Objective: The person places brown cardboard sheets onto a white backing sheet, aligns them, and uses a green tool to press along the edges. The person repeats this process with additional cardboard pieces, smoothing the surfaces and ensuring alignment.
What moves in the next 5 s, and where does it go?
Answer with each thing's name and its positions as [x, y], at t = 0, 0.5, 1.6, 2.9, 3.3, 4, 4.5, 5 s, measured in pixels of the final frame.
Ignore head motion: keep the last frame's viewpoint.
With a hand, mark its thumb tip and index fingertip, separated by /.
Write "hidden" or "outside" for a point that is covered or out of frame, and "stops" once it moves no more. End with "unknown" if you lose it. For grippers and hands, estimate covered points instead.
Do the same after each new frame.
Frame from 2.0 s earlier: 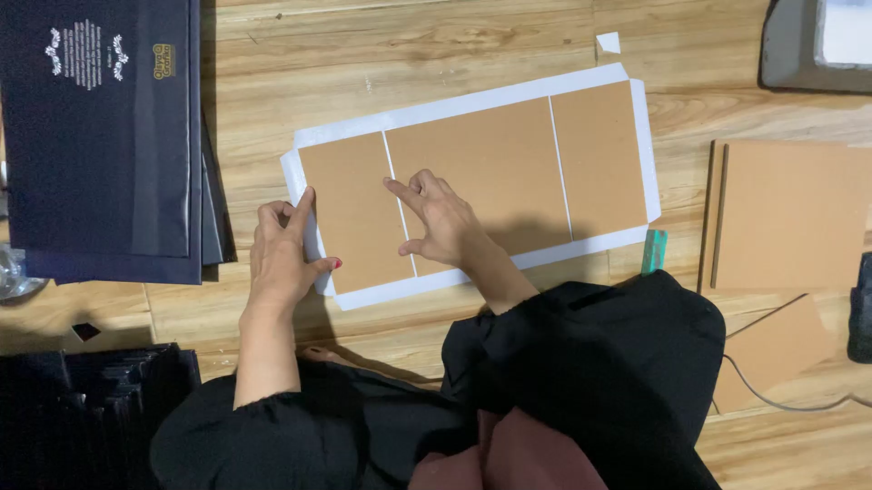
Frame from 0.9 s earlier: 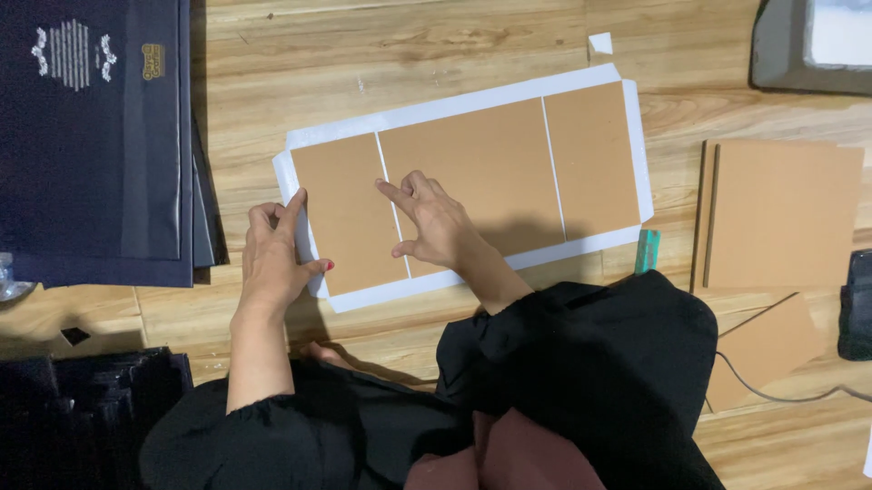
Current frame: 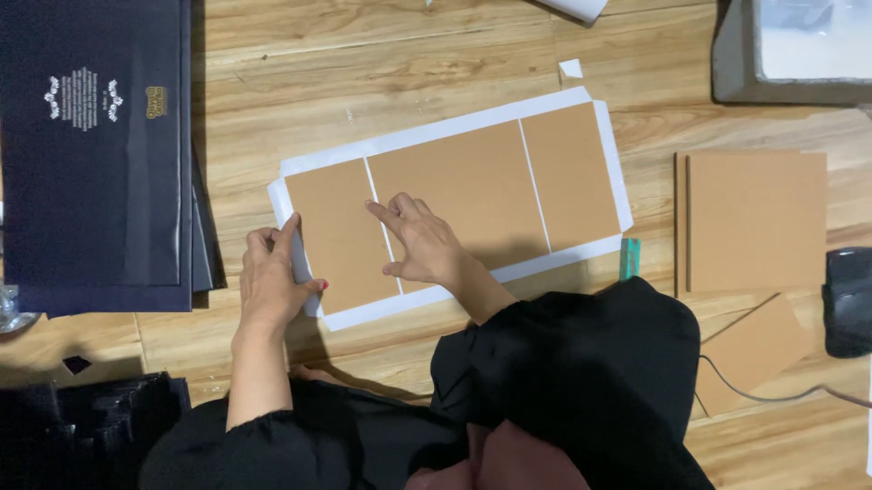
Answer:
cardboard panels on paper backing: [451, 208] [455, 207] [383, 152] [377, 157] [377, 155] [380, 160] [369, 163] [369, 162]
green flat tool: [629, 259] [629, 259] [629, 259] [629, 259] [629, 259] [629, 259] [551, 188] [472, 247]
left hand: [323, 287]/[295, 218] [376, 276]/[361, 191] [415, 241]/[390, 182] [398, 194]/[458, 132] [378, 142]/[423, 90] [408, 243]/[453, 148] [402, 244]/[438, 153] [404, 244]/[437, 155]
right hand: [386, 273]/[372, 207] [491, 246]/[560, 207] [434, 222]/[453, 172] [463, 248]/[490, 209] [466, 244]/[476, 180] [471, 246]/[464, 188] [550, 205]/[551, 180] [478, 263]/[481, 247]

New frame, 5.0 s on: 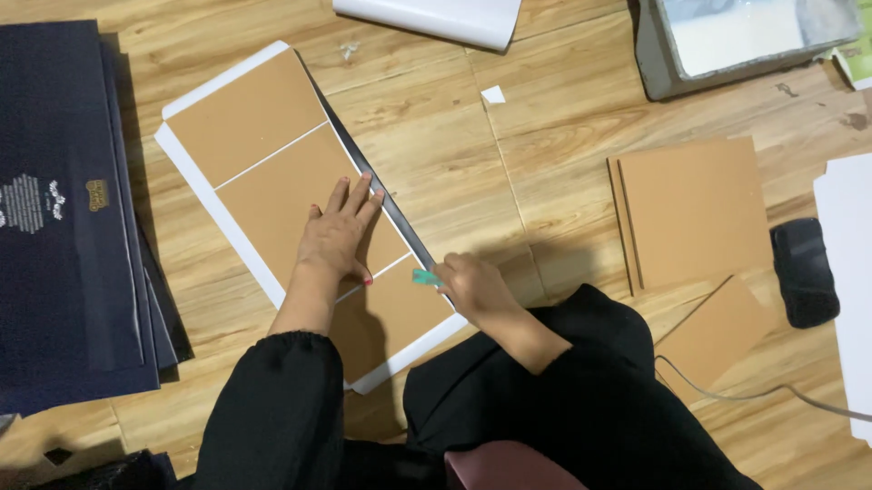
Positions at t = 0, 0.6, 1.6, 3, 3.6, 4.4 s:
cardboard panels on paper backing: [313, 215] [314, 216] [314, 230] [321, 237] stops
green flat tool: [429, 278] [427, 221] [438, 326] [311, 117] [295, 98] [375, 189]
left hand: [362, 286]/[380, 196] [367, 289]/[378, 194] [372, 305]/[377, 208] [372, 308]/[378, 211] [369, 306]/[376, 212] [376, 304]/[334, 209]
right hand: [438, 292]/[439, 276] [420, 237]/[426, 210] [443, 329]/[444, 316] [324, 135]/[320, 118] [306, 100]/[310, 86] [385, 203]/[380, 182]

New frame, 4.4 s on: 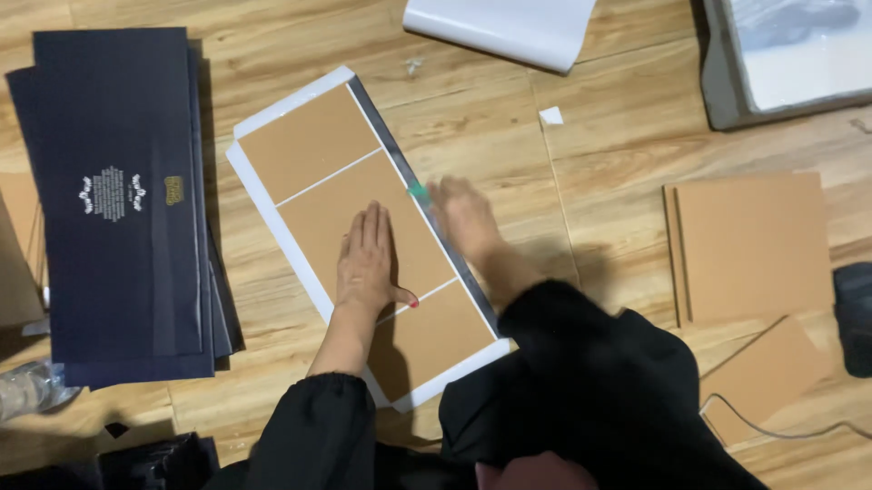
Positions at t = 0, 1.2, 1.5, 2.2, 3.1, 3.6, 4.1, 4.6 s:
green flat tool: [421, 195] [401, 184] [473, 323] [606, 222] [599, 229] [599, 229] [447, 247] [484, 339]
left hand: [415, 307]/[383, 212] [415, 305]/[386, 209] [413, 302]/[389, 206] [416, 284]/[463, 239] [397, 267]/[433, 190] [390, 267]/[424, 210] [388, 265]/[418, 202] [391, 266]/[413, 198]
right hand: [430, 209]/[428, 189] [411, 190]/[407, 176] [485, 331]/[489, 326] [599, 217]/[623, 209] [459, 299]/[467, 261] [519, 274]/[527, 245] [452, 263]/[455, 245] [492, 348]/[495, 341]

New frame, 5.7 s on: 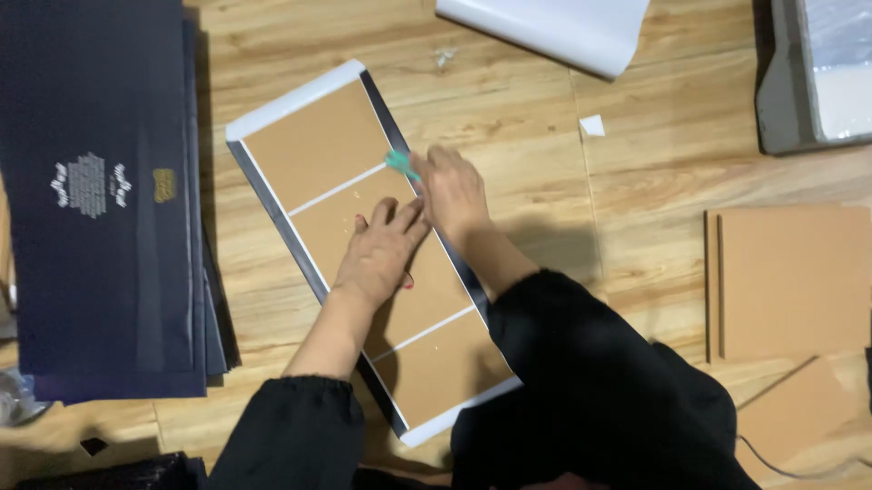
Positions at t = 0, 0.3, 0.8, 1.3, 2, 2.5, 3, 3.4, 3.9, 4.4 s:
cardboard panels on paper backing: [381, 259] [381, 259] [383, 261] [383, 254] [384, 266] [389, 268] [391, 243] [404, 223] [355, 308] [359, 311]
green flat tool: [402, 163] [409, 151] [388, 93] [370, 87] [447, 222] [528, 332] [618, 236] stops
left hand: [405, 289]/[430, 220] [405, 289]/[429, 220] [404, 289]/[432, 219] [405, 286]/[432, 216] [408, 292]/[389, 230] [404, 290]/[373, 252] [341, 288]/[320, 289] [329, 262]/[313, 220] [332, 282]/[322, 226] [493, 240]/[516, 228]
right hand: [417, 184]/[412, 167] [410, 173]/[417, 153] [395, 117]/[400, 95] [386, 105]/[382, 90] [455, 237]/[456, 221] [536, 360]/[537, 333] [504, 335]/[523, 311] [538, 317]/[557, 280] [560, 287]/[578, 259] [502, 291]/[534, 258]

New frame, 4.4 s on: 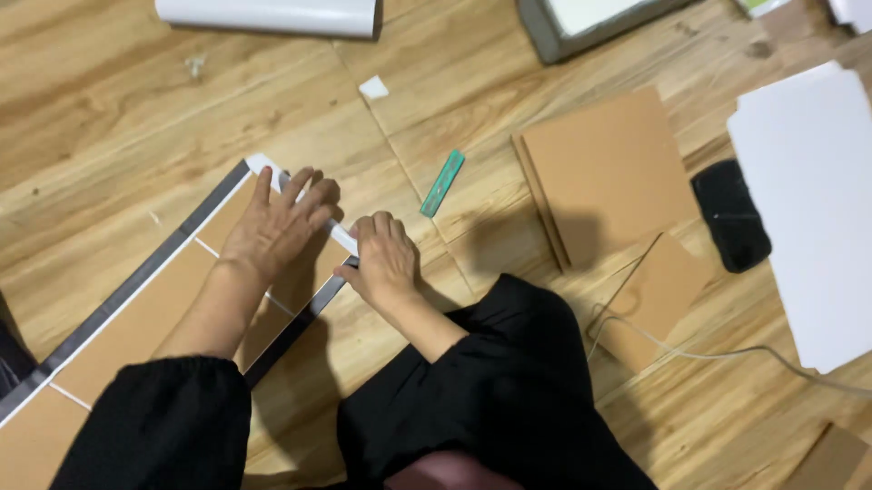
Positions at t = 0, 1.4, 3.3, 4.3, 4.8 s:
cardboard panels on paper backing: [163, 347] [147, 356] [64, 346] [216, 346] [213, 354]
green flat tool: [441, 184] [233, 184] [447, 229] [447, 229] [431, 193]
left hand: [305, 232]/[328, 213] [327, 298]/[303, 250] unknown
right hand: [338, 278]/[357, 236] [241, 191]/[234, 181] [416, 243]/[387, 255] [372, 272]/[376, 234] [429, 205]/[434, 182]

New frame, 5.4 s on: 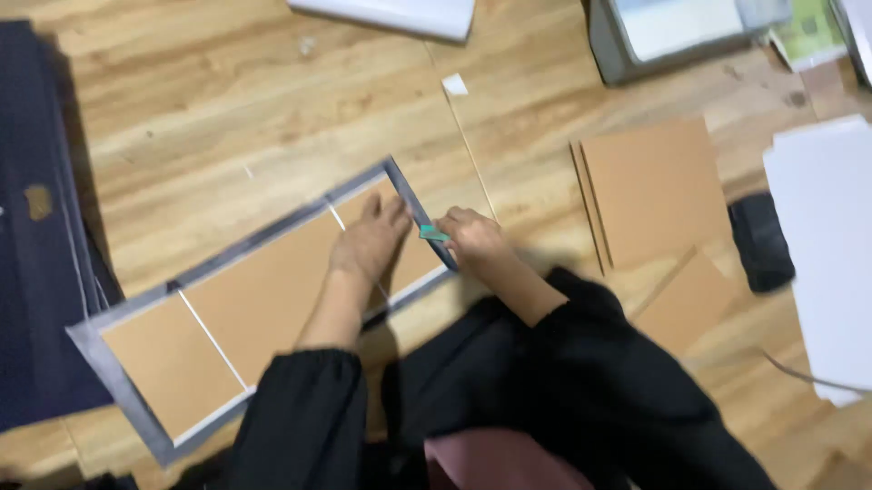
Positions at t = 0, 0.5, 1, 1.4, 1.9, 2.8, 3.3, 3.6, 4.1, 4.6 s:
cardboard panels on paper backing: [286, 290] [287, 297] [288, 290] [288, 290] [299, 249] [307, 232] [302, 237] [308, 241] [295, 224] outside
green flat tool: [435, 234] [447, 249] [425, 237] [472, 276] [485, 258] [324, 167] [322, 183] [422, 296] [422, 247] hidden
left hand: [381, 239]/[408, 215] [374, 248]/[405, 219] [376, 236]/[390, 221] [316, 299]/[251, 230] [287, 238]/[291, 177] [353, 270]/[308, 231] [350, 269]/[304, 229] [338, 275]/[268, 251] [274, 256]/[231, 264] [15, 245]/[19, 247]
right hand: [443, 243]/[440, 230] [454, 262]/[459, 251] [437, 241]/[433, 233] [479, 285]/[476, 269] [481, 244]/[479, 217] [344, 176]/[340, 169] [340, 189]/[333, 181] [434, 299]/[426, 285] [427, 260]/[423, 229] [457, 33]/[480, 33]

